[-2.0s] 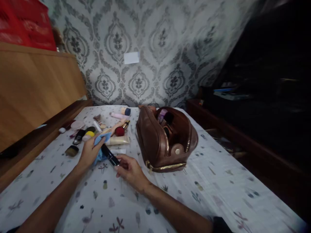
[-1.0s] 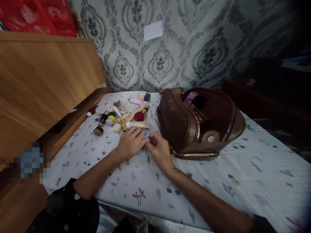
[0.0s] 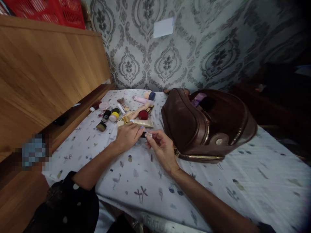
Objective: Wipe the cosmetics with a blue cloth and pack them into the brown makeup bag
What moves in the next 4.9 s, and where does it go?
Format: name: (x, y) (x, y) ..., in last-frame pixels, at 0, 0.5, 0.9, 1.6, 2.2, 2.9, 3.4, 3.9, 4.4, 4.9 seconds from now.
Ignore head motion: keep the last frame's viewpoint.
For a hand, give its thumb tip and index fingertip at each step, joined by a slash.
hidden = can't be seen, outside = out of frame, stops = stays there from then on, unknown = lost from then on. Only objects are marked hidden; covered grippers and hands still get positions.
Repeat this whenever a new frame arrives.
blue cloth: (134, 132) (139, 135) (136, 135) (136, 136) (136, 135) (136, 135) (139, 143) stops
black cosmetic tube with silver end: (144, 135) (144, 136) (143, 135) (142, 136) (145, 135) (151, 137) (174, 141) (245, 86) (212, 103) (210, 103)
left hand: (143, 128)/(138, 133) (139, 137)/(139, 136) (138, 139)/(141, 136) (138, 138)/(139, 137) (139, 135)/(138, 134) (142, 136)/(139, 135) (144, 128)/(142, 132) (149, 131)/(140, 137) (149, 133)/(142, 139) (150, 134)/(143, 139)
right hand: (146, 136)/(148, 135) (150, 133)/(153, 139) (148, 135)/(147, 128) (148, 136)/(149, 138) (152, 134)/(155, 141) (172, 144)/(170, 145) (192, 146)/(189, 144) (286, 77)/(274, 74) (224, 96)/(213, 96) unknown

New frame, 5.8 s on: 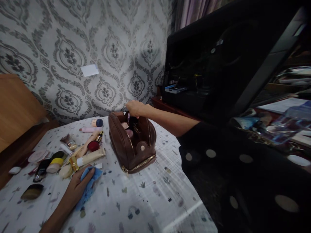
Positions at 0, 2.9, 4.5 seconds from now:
blue cloth: (88, 186) (124, 139) (110, 127)
black cosmetic tube with silver end: (132, 121) (133, 120) (138, 124)
left hand: (96, 168)/(94, 176) (146, 144)/(145, 145) (130, 130)/(132, 127)
right hand: (132, 115)/(129, 113) (136, 113)/(134, 114) (144, 118)/(142, 121)

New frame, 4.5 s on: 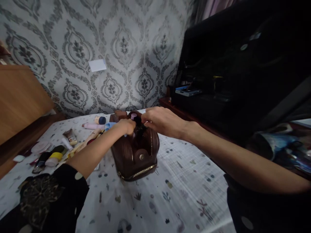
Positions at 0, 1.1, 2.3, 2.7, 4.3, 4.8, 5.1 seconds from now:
blue cloth: (110, 127) (72, 168) (73, 170) stops
black cosmetic tube with silver end: (139, 128) (115, 133) hidden hidden hidden hidden hidden
left hand: (131, 133)/(134, 129) (75, 165)/(79, 166) (76, 168)/(78, 164) (77, 168)/(78, 164) (76, 168)/(79, 164) (76, 168)/(79, 166) (76, 169)/(79, 169)
right hand: (147, 123)/(144, 125) (130, 140)/(130, 139) (130, 135)/(127, 133) (132, 134)/(128, 135) (126, 137)/(123, 136) (129, 135)/(128, 138) (130, 129)/(131, 134)

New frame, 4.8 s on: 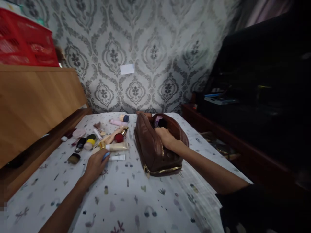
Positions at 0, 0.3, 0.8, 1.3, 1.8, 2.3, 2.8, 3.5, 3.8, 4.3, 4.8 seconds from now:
blue cloth: (106, 156) (106, 156) (92, 148) (97, 152) (112, 159) (110, 164) (124, 164) (107, 161) (107, 161) (112, 160) (112, 162)
white tube with black cap: (117, 157) (117, 157) (117, 157) (117, 157) (122, 157) (118, 150) (125, 150) (117, 162) (116, 161) (121, 161) (119, 160)
left hand: (108, 155)/(109, 154) (107, 156)/(109, 157) (96, 140)/(98, 141) (96, 144)/(100, 141) (116, 158)/(118, 156) (117, 145)/(119, 150) (128, 161)/(127, 162) (113, 145)/(108, 155) (114, 147)/(111, 153) (120, 150)/(114, 148) (115, 145)/(114, 149)
right hand: (157, 135)/(154, 137) (160, 129)/(158, 134) (119, 181)/(127, 187) (122, 174)/(126, 183) (122, 175)/(125, 183) (124, 165)/(119, 160) (122, 167)/(123, 168) (123, 174)/(125, 165) (124, 168)/(128, 167) (132, 161)/(128, 168) (129, 163)/(129, 165)

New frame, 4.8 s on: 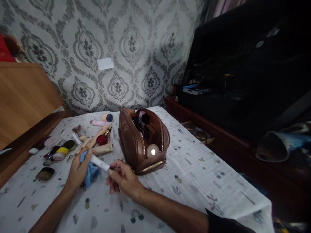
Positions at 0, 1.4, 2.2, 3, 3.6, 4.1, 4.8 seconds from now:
blue cloth: (90, 170) (88, 172) (85, 168) (71, 190) (77, 189) (94, 182) (107, 180)
white tube with black cap: (101, 164) (102, 165) (102, 164) (95, 179) (98, 180) (116, 168) (147, 119)
left hand: (93, 149)/(93, 154) (93, 149)/(93, 154) (92, 153)/(97, 151) (88, 191)/(90, 189) (92, 190)/(93, 189) (111, 173)/(116, 171) (117, 162)/(117, 163)
right hand: (107, 168)/(110, 169) (110, 175)/(106, 170) (110, 165)/(109, 162) (105, 181)/(100, 178) (104, 176)/(111, 187) (126, 162)/(124, 160) (147, 110)/(147, 111)

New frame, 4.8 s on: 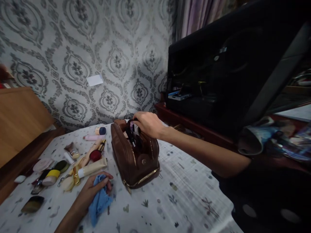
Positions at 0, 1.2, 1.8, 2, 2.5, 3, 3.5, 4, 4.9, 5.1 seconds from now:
white tube with black cap: (136, 129) (133, 133) (134, 132) (133, 132) (135, 128) (135, 128) hidden hidden hidden (123, 134)
right hand: (134, 121)/(134, 122) (130, 129)/(129, 125) (128, 130)/(132, 126) (130, 128)/(132, 126) (132, 140)/(128, 142) (130, 142)/(128, 144) (132, 135)/(128, 138) unknown

